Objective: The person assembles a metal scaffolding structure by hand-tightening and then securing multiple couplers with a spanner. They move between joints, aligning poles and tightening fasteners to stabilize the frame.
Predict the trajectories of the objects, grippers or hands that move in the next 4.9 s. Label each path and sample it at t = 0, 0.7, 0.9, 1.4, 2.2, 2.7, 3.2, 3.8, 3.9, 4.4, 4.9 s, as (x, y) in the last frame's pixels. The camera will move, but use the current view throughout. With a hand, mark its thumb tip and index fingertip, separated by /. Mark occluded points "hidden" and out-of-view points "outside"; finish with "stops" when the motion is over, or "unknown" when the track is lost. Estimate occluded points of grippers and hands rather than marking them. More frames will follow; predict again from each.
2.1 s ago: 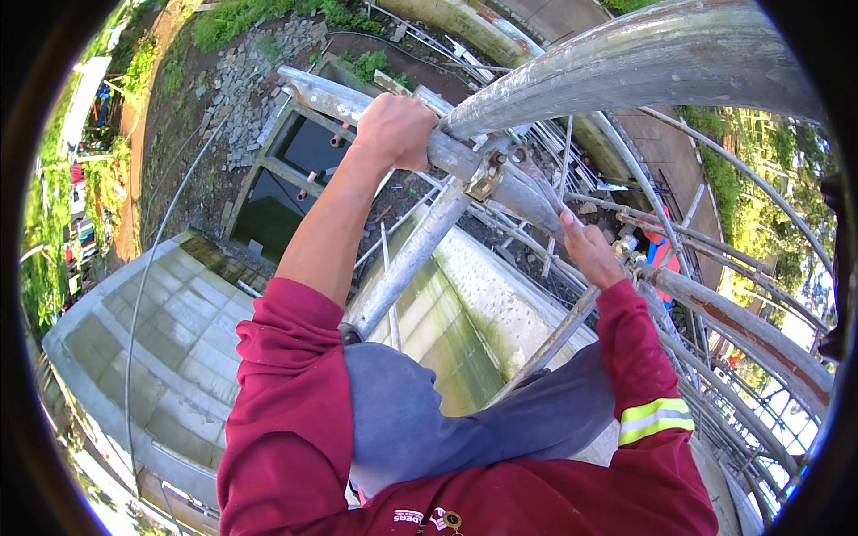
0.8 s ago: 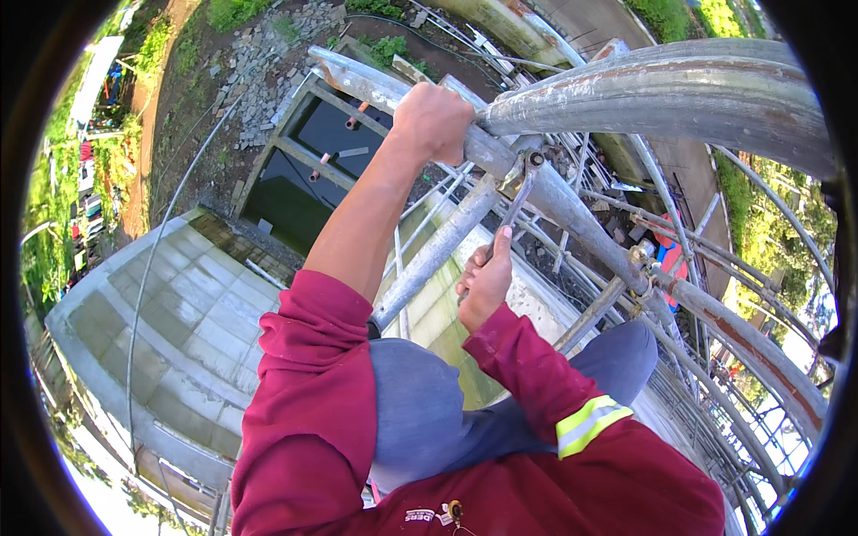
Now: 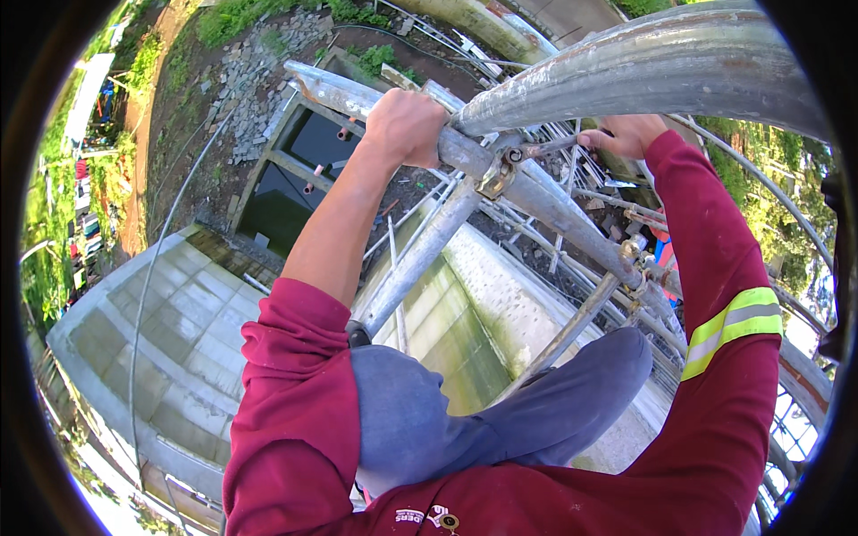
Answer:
metal spanner: (568, 141) (567, 137) (568, 146) (480, 220) (551, 141) (569, 152) (502, 231) (570, 174) (567, 163) (574, 160) (569, 172)
right hand: (579, 140)/(623, 144) (573, 129)/(606, 120) (578, 148)/(614, 152) (484, 219)/(460, 260) (572, 119)/(614, 118) (579, 152)/(616, 155) (509, 233)/(482, 269) (584, 181)/(614, 213) (582, 166)/(620, 183) (584, 151)/(613, 152) (577, 179)/(602, 201)

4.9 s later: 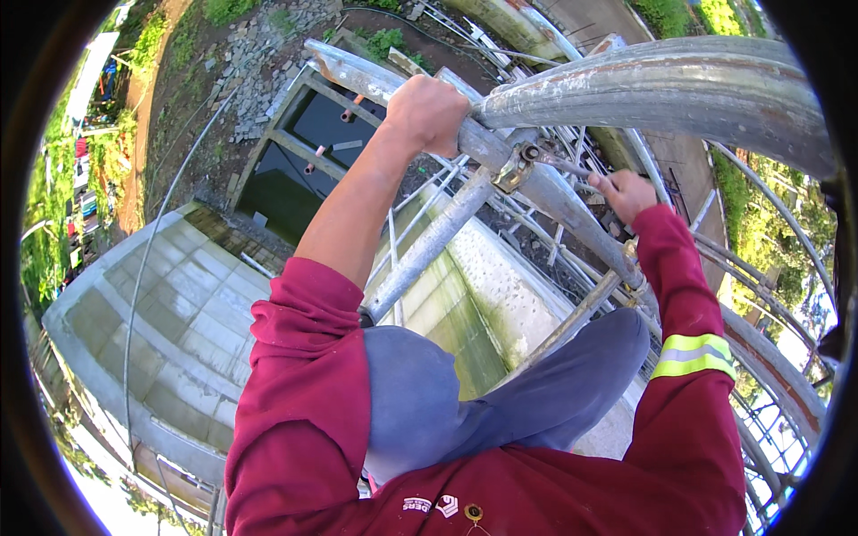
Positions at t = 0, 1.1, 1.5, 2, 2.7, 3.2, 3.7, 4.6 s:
metal spanner: (579, 170) (638, 349) (639, 300) (647, 292) (617, 299) (647, 289) (631, 298) (652, 286)
left hand: (442, 144)/(446, 122) (424, 125)/(434, 93) (550, 241)/(573, 222) (547, 220)/(564, 196) stops
right hand: (587, 178)/(608, 201) (633, 360)/(629, 374) (644, 314)/(632, 323) (654, 304)/(648, 308) (620, 291)/(603, 305) (652, 300)/(646, 317) (627, 307)/(610, 323) (656, 293)/(658, 308)

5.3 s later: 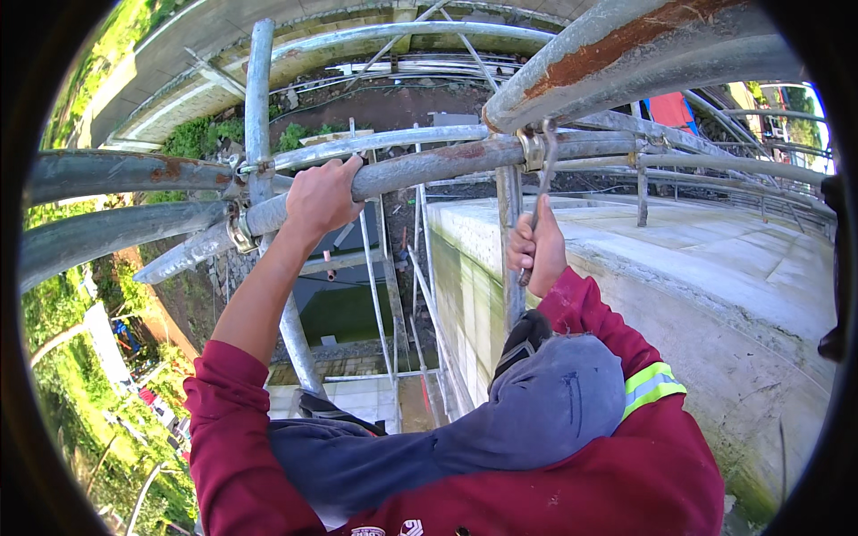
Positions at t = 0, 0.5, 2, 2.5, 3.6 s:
metal spanner: (542, 194) (587, 132) (579, 137) (516, 195) (580, 137)
right hand: (551, 191)/(536, 232) (587, 139)/(622, 149) (582, 146)/(613, 159) (514, 185)/(511, 216) (582, 142)/(615, 159)

